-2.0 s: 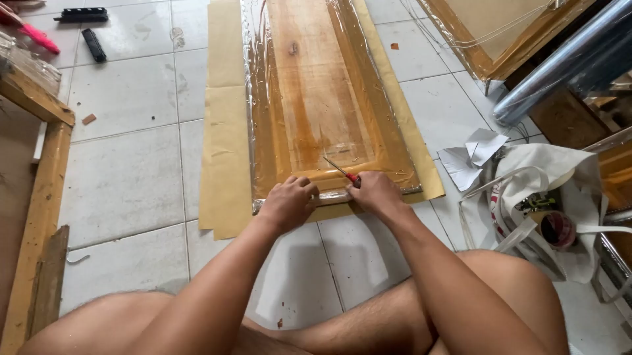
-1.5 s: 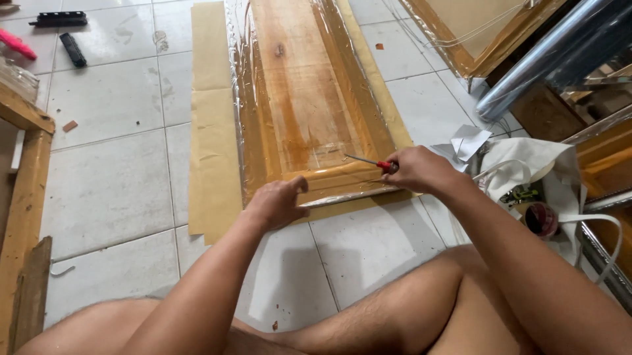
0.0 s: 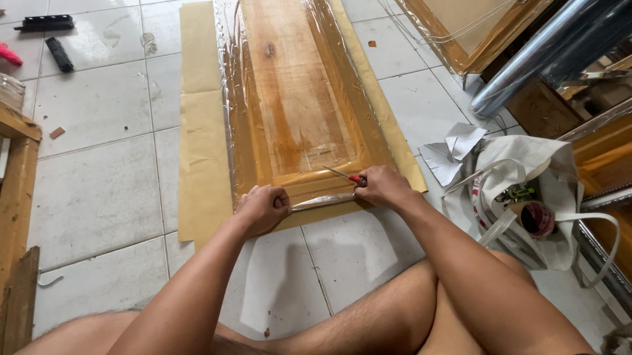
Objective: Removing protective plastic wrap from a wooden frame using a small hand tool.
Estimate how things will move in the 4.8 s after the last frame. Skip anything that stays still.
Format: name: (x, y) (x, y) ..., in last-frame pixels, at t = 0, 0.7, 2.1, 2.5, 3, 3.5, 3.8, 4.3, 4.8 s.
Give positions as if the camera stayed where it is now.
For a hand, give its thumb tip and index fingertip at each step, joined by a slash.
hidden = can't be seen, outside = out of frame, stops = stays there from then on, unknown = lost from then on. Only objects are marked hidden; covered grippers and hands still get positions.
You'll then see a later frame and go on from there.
red-handled screwdriver: (351, 177) (347, 177) (345, 177) (349, 176) (345, 181) (343, 182) (368, 142) (363, 177) (362, 174)
left hand: (289, 212)/(286, 209) (290, 212)/(286, 209) (289, 213)/(286, 210) (289, 212)/(285, 209) (289, 212)/(286, 209) (287, 212)/(286, 209) (289, 211)/(286, 208) (274, 209)/(270, 206) (274, 210)/(273, 207)
right hand: (358, 191)/(361, 192) (355, 188)/(362, 188) (348, 188)/(360, 189) (353, 192)/(358, 188) (351, 194)/(354, 190) (351, 192)/(360, 191) (363, 158)/(371, 168) (364, 193)/(370, 189) (363, 187)/(372, 188)

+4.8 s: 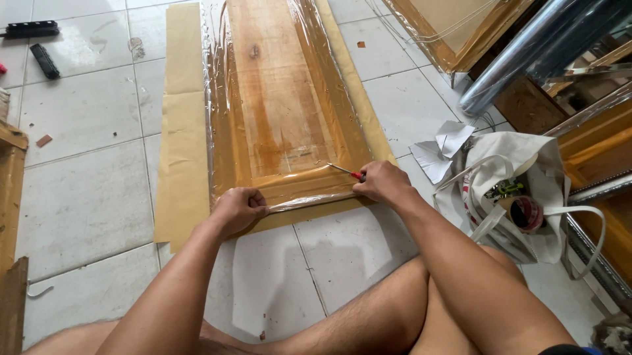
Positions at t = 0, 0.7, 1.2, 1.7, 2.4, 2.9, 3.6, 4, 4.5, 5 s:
red-handled screwdriver: (354, 175) (353, 173) (352, 172) (349, 176) (356, 167) (349, 183) (352, 174) (346, 180) (346, 156) (373, 172)
right hand: (355, 187)/(363, 188) (358, 186)/(366, 186) (357, 181)/(367, 185) (355, 191)/(359, 189) (358, 178)/(368, 179) (358, 193)/(361, 191) (356, 183)/(361, 182) (352, 191)/(363, 191) (343, 171)/(358, 173) (372, 195)/(376, 185)

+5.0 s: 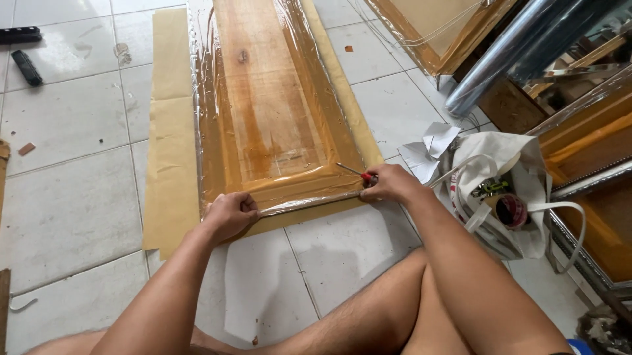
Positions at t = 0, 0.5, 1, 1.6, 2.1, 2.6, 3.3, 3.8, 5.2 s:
left hand: (258, 217)/(256, 215) (257, 217)/(256, 214) (258, 217)/(255, 214) (256, 216)/(255, 213) (257, 217)/(256, 213) (257, 217)/(255, 213) (258, 217)/(256, 214) (258, 217)/(256, 214) (276, 219)/(279, 218)
right hand: (361, 197)/(365, 187) (364, 184)/(365, 180) (368, 186)/(366, 179) (359, 181)/(366, 178) (363, 191)/(372, 184) (358, 190)/(371, 185) (367, 182)/(374, 176) (364, 185)/(369, 179) (375, 188)/(383, 192)

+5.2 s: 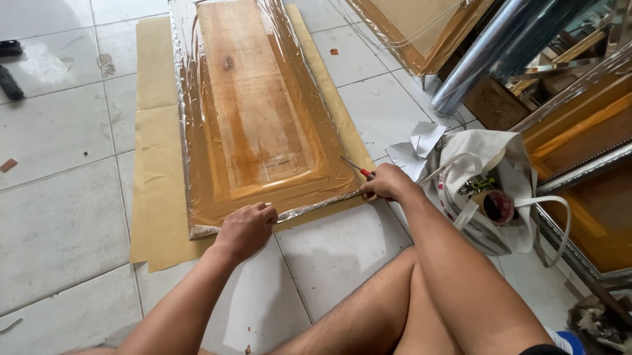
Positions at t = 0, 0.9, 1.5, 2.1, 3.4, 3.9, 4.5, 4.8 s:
red-handled screwdriver: (361, 171) (357, 174) (355, 173) (358, 170) (361, 168) (361, 167) (376, 147) (363, 169)
left hand: (267, 225)/(269, 224) (267, 221)/(280, 214) (269, 222)/(280, 214) (268, 221)/(280, 214) (268, 223)/(280, 216) (267, 223)/(280, 216) (271, 225)/(280, 216) (272, 222)/(275, 221)
right hand: (365, 189)/(373, 193) (354, 188)/(372, 188) (363, 190)/(362, 186) (364, 183)/(370, 185) (358, 190)/(365, 184) (361, 188)/(369, 184) (370, 163)/(371, 169) (346, 195)/(365, 191)

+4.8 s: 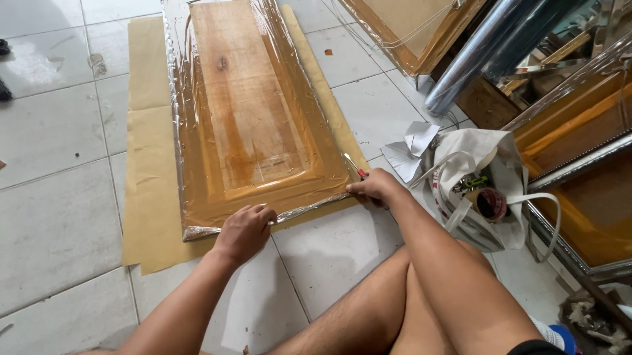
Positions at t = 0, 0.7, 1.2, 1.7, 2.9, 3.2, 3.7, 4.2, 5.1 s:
red-handled screwdriver: (358, 171) (362, 147) (358, 169) (365, 164) (330, 195) (336, 193) (340, 195) (374, 171) (360, 172)
right hand: (342, 197)/(360, 192) (352, 158)/(353, 160) (350, 179)/(355, 176) (352, 172)/(358, 169) (338, 201)/(339, 201) (344, 203)/(344, 199) (347, 200)/(346, 196) (367, 187)/(369, 183) (354, 186)/(359, 193)

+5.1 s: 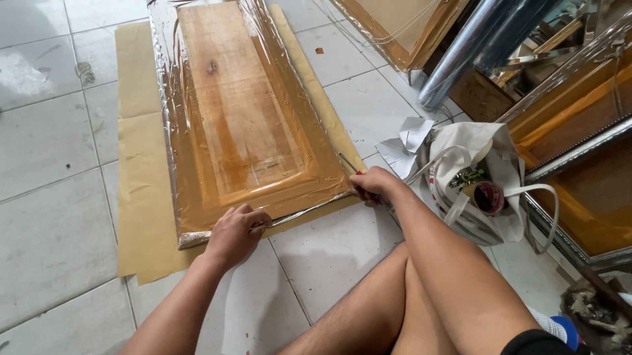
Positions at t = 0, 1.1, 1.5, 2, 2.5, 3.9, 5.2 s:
red-handled screwdriver: (355, 170) (362, 171) (361, 171) (382, 163) (384, 167) hidden hidden
left hand: (261, 228)/(267, 227) (261, 225)/(264, 228) (259, 230)/(259, 228) (259, 237)/(263, 233) (247, 246)/(250, 244) (278, 263)/(281, 219) (276, 263)/(280, 219)
right hand: (350, 184)/(355, 191) (344, 187)/(358, 187) (356, 194)/(357, 194) (371, 177)/(380, 178) (377, 190)/(380, 183) (397, 144)/(390, 152) (399, 150)/(395, 149)

